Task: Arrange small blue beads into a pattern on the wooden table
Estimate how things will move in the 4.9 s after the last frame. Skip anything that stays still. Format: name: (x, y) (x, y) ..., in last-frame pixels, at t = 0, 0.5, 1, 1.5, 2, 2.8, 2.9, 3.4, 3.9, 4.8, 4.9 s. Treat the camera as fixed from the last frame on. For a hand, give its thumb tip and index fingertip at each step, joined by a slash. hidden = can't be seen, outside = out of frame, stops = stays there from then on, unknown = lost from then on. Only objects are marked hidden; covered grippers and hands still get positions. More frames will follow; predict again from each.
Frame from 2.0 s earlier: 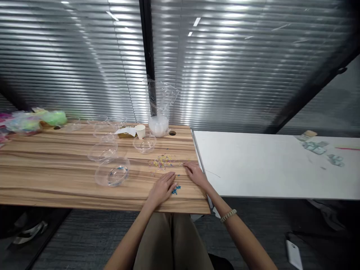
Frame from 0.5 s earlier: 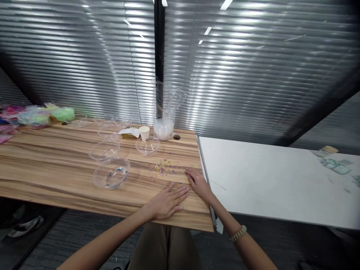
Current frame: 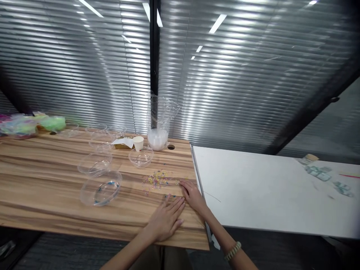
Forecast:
left hand: (183, 223)/(188, 204) (179, 217)/(185, 201) (182, 218)/(186, 198) (183, 218)/(185, 196) (184, 218)/(186, 200) (183, 219)/(184, 202) (182, 217)/(184, 202) (181, 217)/(184, 203) (181, 216)/(184, 203) (178, 218)/(183, 208) (178, 218)/(184, 208)

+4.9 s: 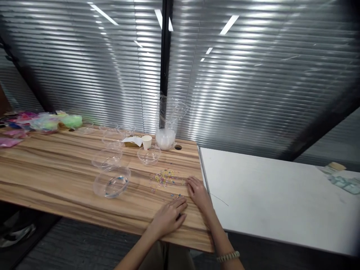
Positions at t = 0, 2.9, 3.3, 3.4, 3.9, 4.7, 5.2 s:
left hand: (184, 216)/(190, 207) (171, 206)/(172, 188) (175, 209)/(175, 188) (175, 210)/(174, 188) (177, 215)/(179, 195) (173, 207)/(178, 192) (175, 197)/(177, 183)
right hand: (190, 184)/(184, 181) (143, 268)/outside (185, 202)/(182, 189) (181, 203)/(179, 188) (184, 217)/(181, 200) (176, 184)/(172, 179) (176, 190)/(172, 184)

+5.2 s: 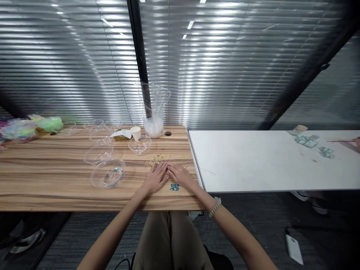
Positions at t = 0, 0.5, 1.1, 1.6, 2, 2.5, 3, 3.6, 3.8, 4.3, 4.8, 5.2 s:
pile of mixed pastel beads: (158, 160) (156, 160) (155, 160) (154, 161) (154, 162) (154, 165) (153, 164) (153, 160) (153, 160) (152, 159) stops
left hand: (169, 177)/(169, 166) (166, 167)/(166, 158) (168, 165)/(169, 155) (162, 172)/(165, 164) (166, 167)/(165, 158) (168, 174)/(169, 164) (165, 179)/(168, 167) (163, 168)/(163, 159) (164, 167)/(164, 159) (163, 166)/(164, 159) (162, 165)/(162, 156) (162, 166)/(163, 159)
right hand: (169, 172)/(165, 167) (175, 186)/(170, 179) (173, 183)/(169, 177) (174, 185)/(169, 179) (175, 182)/(171, 177) (168, 171)/(165, 167) (167, 166)/(164, 161) (163, 165)/(159, 159) stops

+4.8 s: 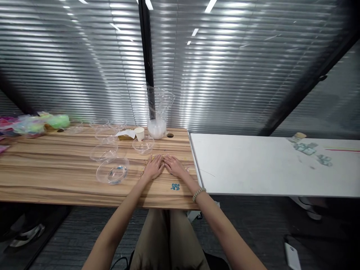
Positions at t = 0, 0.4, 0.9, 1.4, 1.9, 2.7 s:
left hand: (164, 164)/(164, 156) (163, 166)/(164, 159) (167, 179)/(171, 171) (168, 182)/(172, 171) (172, 185)/(175, 173) (171, 186)/(175, 178)
right hand: (165, 164)/(161, 159) (165, 165)/(162, 161) (173, 176)/(166, 171) (177, 177)/(170, 172) (177, 175)/(174, 176) (177, 173)/(173, 171)

